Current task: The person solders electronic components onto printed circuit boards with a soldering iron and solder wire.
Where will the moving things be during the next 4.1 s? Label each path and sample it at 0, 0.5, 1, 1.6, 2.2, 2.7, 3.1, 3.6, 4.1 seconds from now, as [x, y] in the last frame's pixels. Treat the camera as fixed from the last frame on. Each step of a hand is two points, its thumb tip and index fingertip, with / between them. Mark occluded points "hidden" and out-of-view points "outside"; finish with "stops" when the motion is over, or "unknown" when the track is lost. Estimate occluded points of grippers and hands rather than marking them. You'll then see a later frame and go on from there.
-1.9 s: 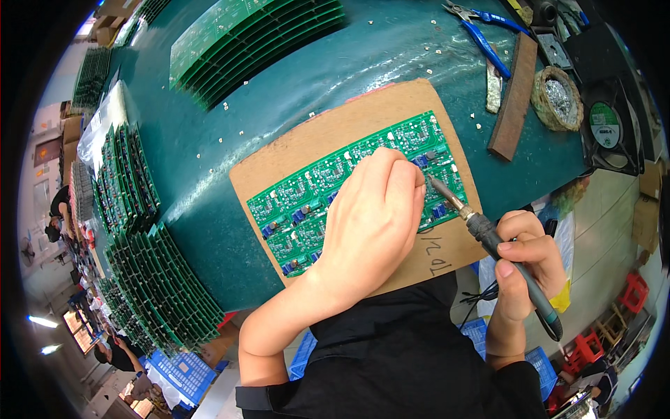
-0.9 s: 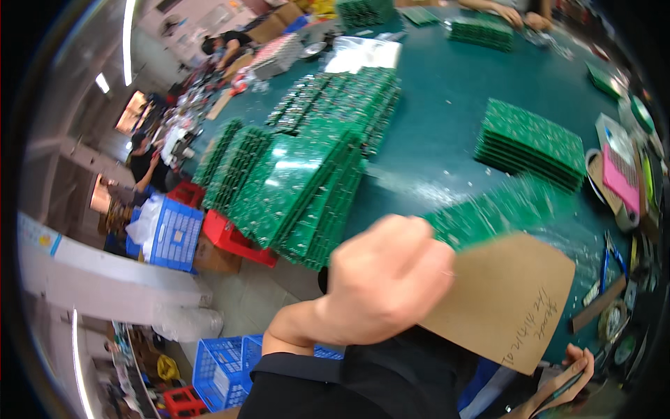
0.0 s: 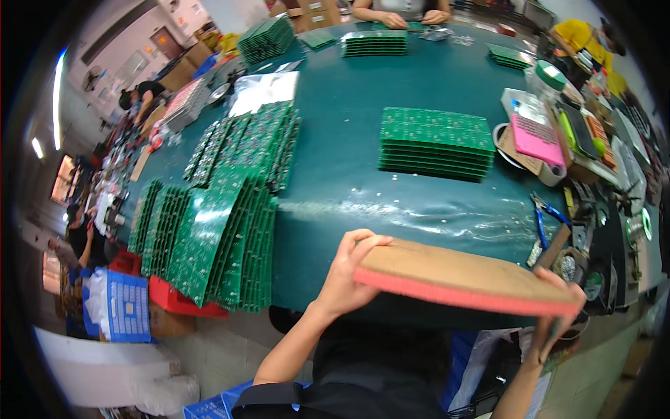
soldering iron: [555, 304] [522, 122] [507, 127] [546, 248] [506, 293] [455, 303] [422, 296] [431, 296] [443, 299]
cardboard pad with red foam backing: [466, 274] [441, 114] [435, 123] [451, 300] [438, 299] stops
green circuit board panel: [437, 128] hidden hidden [455, 269] [442, 289] stops
left hand: [380, 267]/[388, 242] [374, 103]/[371, 104] [380, 118]/[380, 118] [374, 251]/[382, 245] [363, 278]/[383, 277] [385, 250]/[384, 248] [386, 254]/[384, 251] [384, 257]/[384, 254] [409, 260]/[414, 255]
right hand: [558, 292]/[564, 286] [500, 122]/[514, 115] [489, 127]/[501, 119] [526, 289]/[532, 285] [506, 318]/[507, 314] [456, 331]/[463, 310] [423, 317]/[428, 296] [432, 318]/[438, 298] [445, 318]/[452, 300]

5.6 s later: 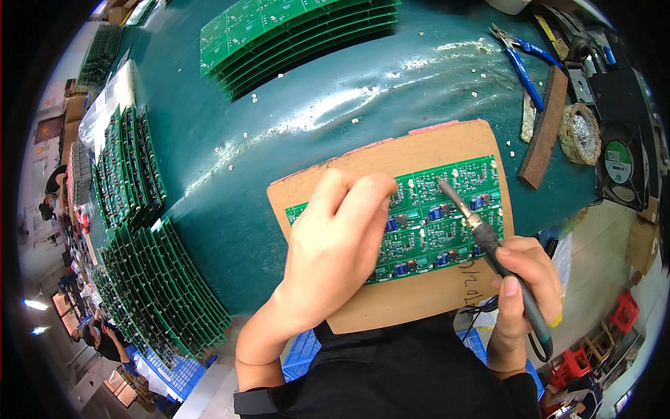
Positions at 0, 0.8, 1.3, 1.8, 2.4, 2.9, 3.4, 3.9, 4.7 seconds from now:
soldering iron: [490, 246] [520, 237] [520, 233] [515, 232] [583, 226] [376, 321] [362, 314] [403, 310] [444, 305]
left hand: [378, 204]/[383, 192] [401, 199]/[411, 185] [415, 197]/[425, 185] [449, 177]/[453, 171] [434, 186]/[443, 174] [298, 262]/[295, 262] [305, 257]/[303, 258] [332, 258]/[327, 257] [371, 248]/[368, 246]
right hand: [501, 278]/[501, 252] [534, 270]/[532, 244] [530, 265]/[528, 241] [525, 262]/[524, 237] [572, 249]/[580, 227] [388, 339]/[384, 327] [374, 329]/[366, 318] [412, 330]/[413, 315] [450, 326]/[454, 310]

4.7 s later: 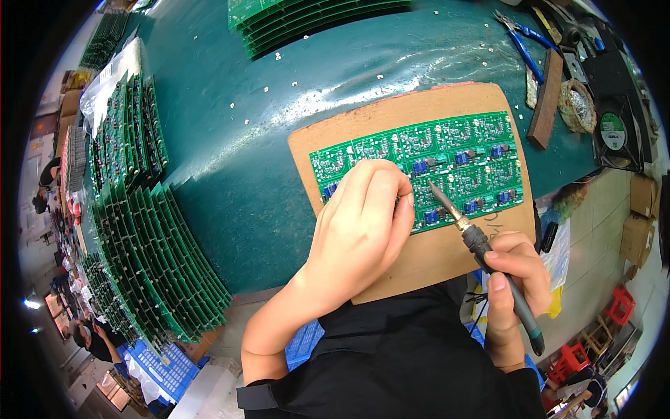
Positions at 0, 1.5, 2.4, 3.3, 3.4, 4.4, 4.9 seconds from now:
soldering iron: [482, 249] [548, 227] [596, 192] [573, 204] [574, 210] [584, 126] [588, 112]
green circuit board panel: [421, 176] [421, 176] [431, 167] [211, 188] [215, 178] outside [202, 200]
left hand: [401, 196]/[401, 189] [477, 172]/[484, 163] [467, 166]/[476, 156] [236, 188]/[228, 189] [249, 179]/[241, 174] unknown
right hand: [489, 273]/[492, 253] [559, 254]/[557, 238] [591, 175]/[595, 158] [573, 177]/[565, 159] [575, 186]/[569, 169] [592, 140]/[592, 122] [598, 130]/[593, 122]

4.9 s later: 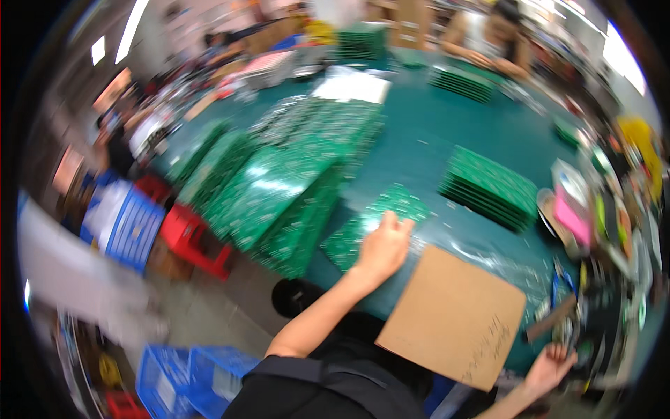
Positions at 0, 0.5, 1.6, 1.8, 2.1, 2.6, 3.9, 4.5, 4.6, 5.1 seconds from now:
soldering iron: [571, 344] hidden [548, 336] [582, 241] [558, 196] [553, 205] [531, 303] [540, 314] [555, 313] [513, 310]
cardboard pad with red foam backing: [455, 314] [455, 314] [498, 274] [514, 184] [498, 169] [493, 182] [465, 321] [462, 310] stops
green circuit board panel: [492, 178] [492, 178] [492, 178] hidden hidden hidden [469, 309] [469, 303] stops
left hand: [405, 237]/[407, 229] [419, 237]/[410, 224] [440, 253]/[440, 234] [459, 160]/[455, 153] [456, 147]/[458, 142] [457, 162]/[458, 160] [407, 279]/[422, 284] [411, 271]/[419, 264] [421, 262]/[426, 261] [457, 320]/[452, 313]
right hand: [571, 357]/[570, 351] [539, 271]/[532, 252] [543, 313]/[555, 318] [569, 225]/[585, 229] [540, 192]/[550, 191] [533, 200]/[544, 201] [511, 338]/[515, 334] [524, 336]/[524, 337] [527, 341]/[525, 342] [465, 332]/[484, 313]

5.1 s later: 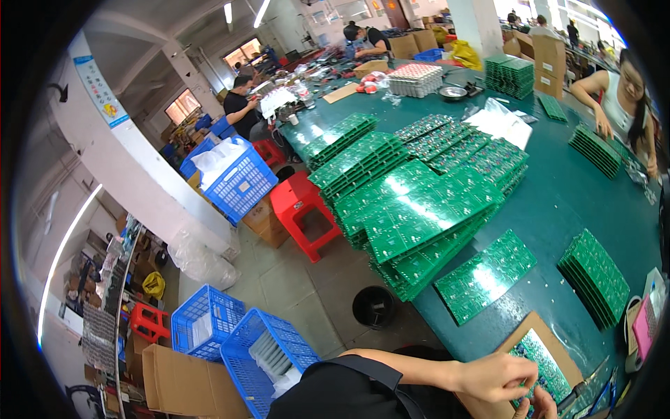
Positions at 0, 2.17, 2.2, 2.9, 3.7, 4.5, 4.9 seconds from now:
soldering iron: [571, 398] [522, 374] [522, 374] [532, 395] [542, 406] outside [548, 418]
left hand: [525, 390]/[525, 382] [520, 331]/[522, 327] [520, 331]/[522, 327] [530, 348]/[534, 345] [540, 359]/[547, 352] [544, 365]/[553, 361] [550, 376]/[558, 372]
right hand: [523, 403]/[549, 392] [510, 390]/[527, 381] [510, 390]/[527, 381] [526, 409]/[537, 403] outside/[546, 417] outside outside

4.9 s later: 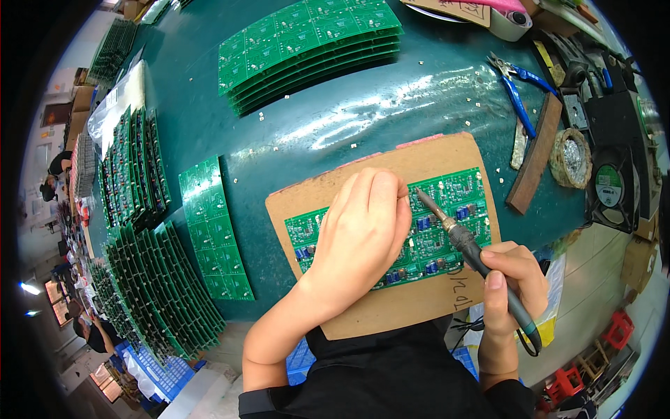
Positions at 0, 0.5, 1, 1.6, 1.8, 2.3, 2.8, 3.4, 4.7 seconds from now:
soldering iron: [469, 249] [585, 250] [499, 252] [522, 245] [511, 242] [525, 241] [527, 265] [363, 316] [442, 313]
left hand: [398, 201]/[398, 191] [392, 207]/[396, 197] [405, 195]/[402, 189] [419, 199]/[417, 193] [436, 194]/[439, 185] [436, 192]/[439, 182] [330, 237]/[327, 231] [300, 265]/[298, 264] [347, 261]/[343, 256]
right hand: [486, 273]/[490, 254] [579, 231]/[582, 216] [507, 272]/[519, 259] [529, 269]/[536, 260] [519, 264]/[526, 254] [538, 260]/[545, 249] [519, 294]/[534, 274] [371, 330]/[374, 321] [446, 335]/[458, 322]

